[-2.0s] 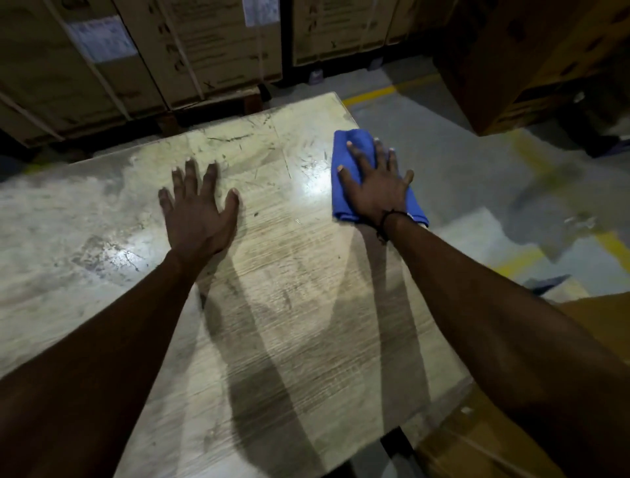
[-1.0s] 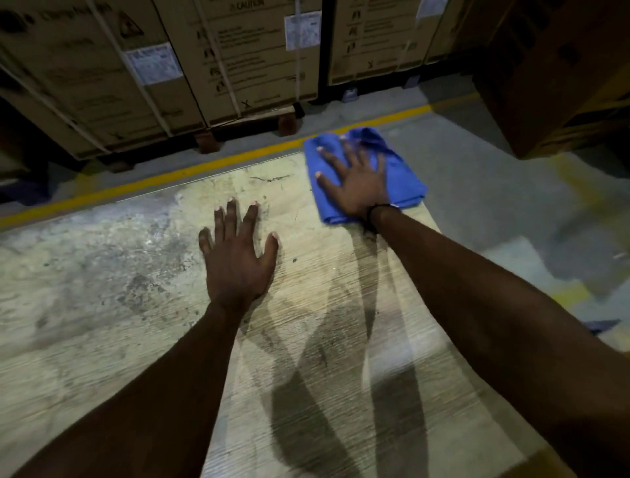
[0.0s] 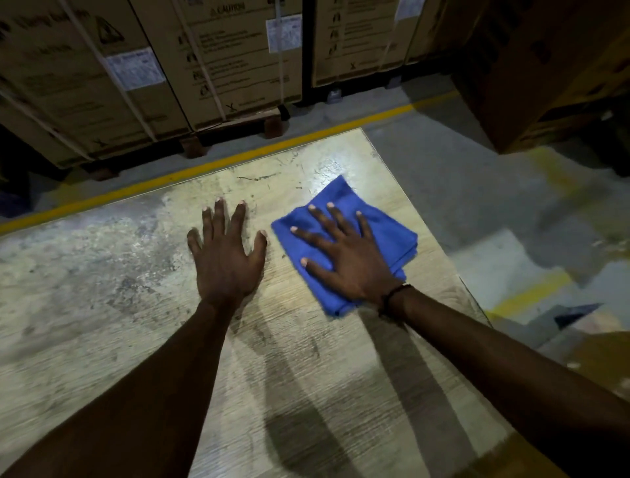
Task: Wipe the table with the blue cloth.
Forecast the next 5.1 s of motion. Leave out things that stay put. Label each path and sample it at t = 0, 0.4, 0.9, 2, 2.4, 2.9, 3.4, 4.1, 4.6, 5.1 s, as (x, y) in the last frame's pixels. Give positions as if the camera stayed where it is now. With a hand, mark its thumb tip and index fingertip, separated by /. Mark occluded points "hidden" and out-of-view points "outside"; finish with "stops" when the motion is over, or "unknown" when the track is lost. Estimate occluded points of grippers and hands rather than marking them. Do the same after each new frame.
folded blue cloth: (345, 245) (370, 227) (396, 233) (476, 331) (442, 427) (410, 423) (406, 371) (363, 414) (418, 427) (307, 397)
left hand: (259, 232)/(237, 203) (260, 230)/(238, 203) (261, 231)/(240, 204) (263, 273)/(244, 243) (265, 410)/(255, 360) (255, 446)/(245, 391) (228, 441)/(211, 385) (148, 420)/(124, 377) (147, 418)/(124, 376) (150, 411)/(126, 372)
right hand: (306, 261)/(299, 226) (328, 229)/(333, 197) (364, 226)/(372, 196) (443, 316)/(455, 281) (385, 418)/(397, 372) (350, 430)/(364, 374) (341, 374)/(367, 317) (296, 419)/(324, 359) (354, 420)/(387, 364) (246, 416)/(268, 354)

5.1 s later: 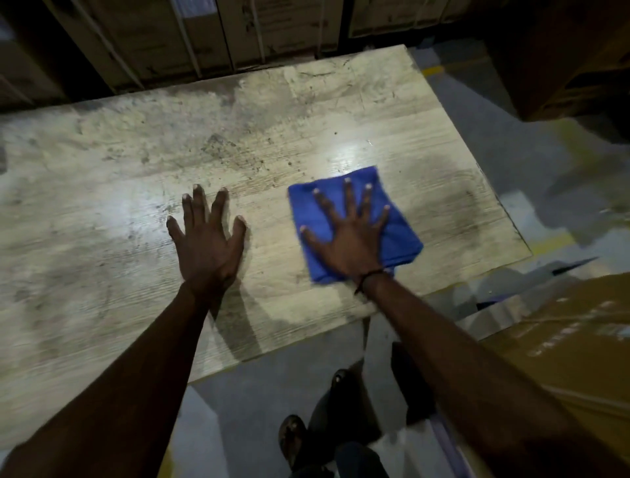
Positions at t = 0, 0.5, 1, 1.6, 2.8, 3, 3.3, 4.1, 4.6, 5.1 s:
folded blue cloth: (350, 226) (299, 205) (306, 125) (279, 95) (319, 151) (284, 194) (343, 208) (219, 250) (215, 184) (218, 142)
left hand: (237, 220)/(219, 192) (216, 159)/(195, 141) (216, 160)/(196, 138) (216, 157)/(196, 136) (215, 160)/(194, 139) (214, 162)/(197, 143) (205, 202)/(188, 176) (121, 242)/(102, 214) (104, 192)/(88, 166) (102, 152)/(83, 129)
right hand: (306, 232)/(323, 195) (261, 223)/(264, 182) (267, 130)/(282, 101) (238, 97)/(255, 69) (275, 149)/(296, 121) (242, 203)/(254, 165) (299, 212)/(318, 176) (170, 261)/(187, 218) (165, 187)/(188, 154) (174, 143)/(194, 115)

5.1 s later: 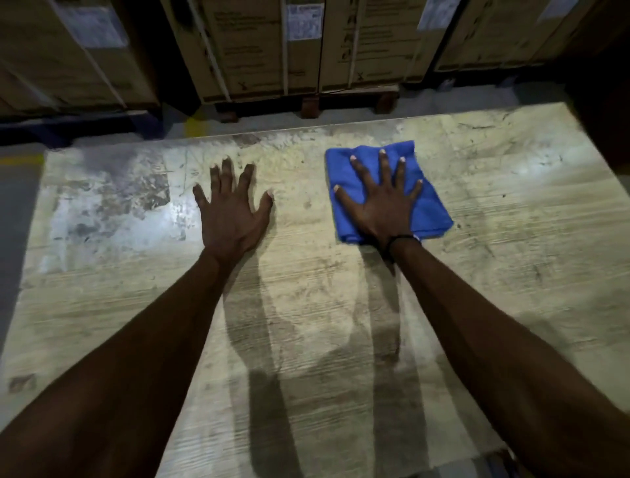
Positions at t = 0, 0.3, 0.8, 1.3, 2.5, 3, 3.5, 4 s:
folded blue cloth: (384, 193) (334, 167) (309, 157) (363, 170) (397, 283) (429, 383) (357, 415) outside
left hand: (268, 192)/(247, 164) (267, 192)/(246, 163) (266, 194)/(247, 164) (263, 195)/(247, 163) (250, 317)/(239, 278) (211, 411)/(191, 364) (122, 442)/(103, 392) (72, 446)/(66, 392)
right hand: (339, 190)/(358, 160) (293, 172)/(305, 139) (265, 156)/(279, 129) (317, 167)/(337, 139) (346, 273)/(365, 240) (374, 374)/(395, 329) (300, 407)/(327, 359) outside/(119, 432)

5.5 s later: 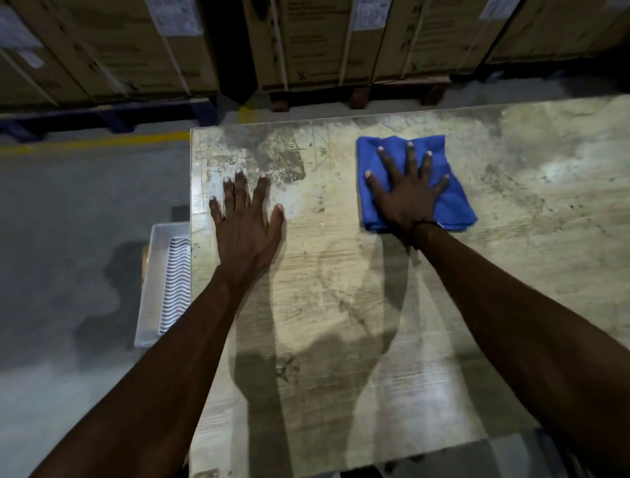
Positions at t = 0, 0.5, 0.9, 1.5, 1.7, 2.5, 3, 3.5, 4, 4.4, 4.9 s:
folded blue cloth: (411, 184) (381, 142) (339, 151) (406, 202) (375, 238) (382, 391) (292, 441) (289, 376) (276, 243) (282, 219) (242, 158)
left hand: (277, 205)/(260, 178) (272, 185)/(252, 157) (271, 186)/(252, 159) (267, 191)/(252, 165) (268, 211)/(255, 183) (251, 331)/(243, 290) (207, 360)/(196, 319) (218, 363)/(195, 319) (241, 293)/(208, 259) (237, 252)/(202, 227) (237, 251)/(203, 226)
right hand: (370, 177)/(385, 151) (342, 132)/(355, 110) (303, 153)/(310, 125) (364, 196)/(379, 167) (332, 235)/(346, 201) (335, 392)/(347, 344) (231, 461)/(241, 404) (237, 387)/(244, 336) (232, 255)/(238, 218) (237, 228)/(243, 194) (204, 172)/(198, 143)

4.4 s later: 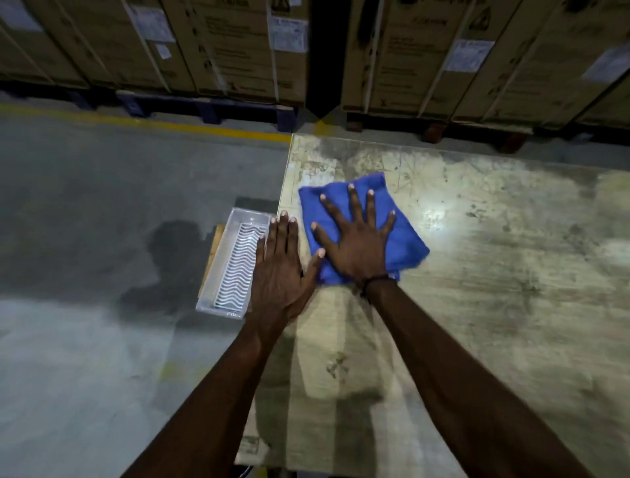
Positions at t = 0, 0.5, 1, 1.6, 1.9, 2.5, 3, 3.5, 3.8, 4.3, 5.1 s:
folded blue cloth: (358, 230) (333, 168) (324, 215) (316, 432) (317, 372) (319, 220) (324, 156) (422, 169) (446, 178) outside outside
left hand: (317, 249)/(288, 220) (315, 248)/(288, 219) (285, 249)/(263, 233) (225, 438)/(223, 391) (258, 414)/(234, 367) (306, 282)/(271, 251) (331, 201)/(293, 174) (343, 199)/(306, 170) (417, 203)/(380, 174) (594, 219)/(550, 185) outside
right hand: (318, 228)/(328, 199) (299, 173)/(298, 147) (286, 229)/(283, 198) (264, 468)/(256, 413) (270, 401)/(262, 355) (283, 236)/(277, 206) (290, 154)/(288, 132) (388, 151)/(396, 137) (413, 173)/(416, 149) outside outside

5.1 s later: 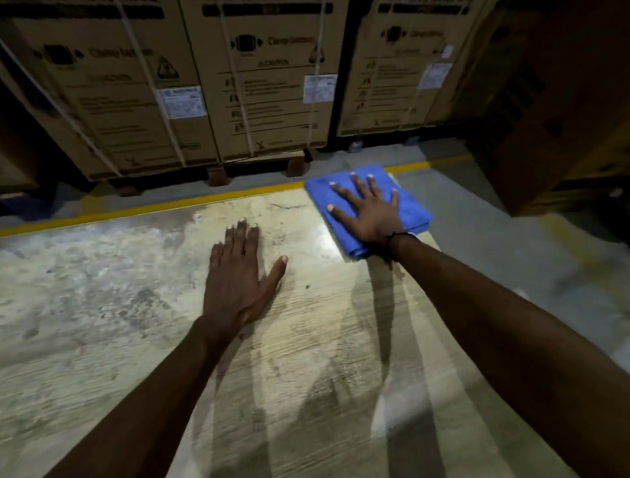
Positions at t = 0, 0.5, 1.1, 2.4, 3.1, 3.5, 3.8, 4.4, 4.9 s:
folded blue cloth: (364, 210) (456, 337) outside outside outside outside (64, 435) outside outside
left hand: (282, 256)/(251, 224) (316, 322)/(286, 275) outside/(223, 413) outside outside outside outside outside outside
right hand: (330, 209)/(334, 184) (421, 315)/(438, 285) outside outside outside outside (1, 425)/(64, 365) outside outside

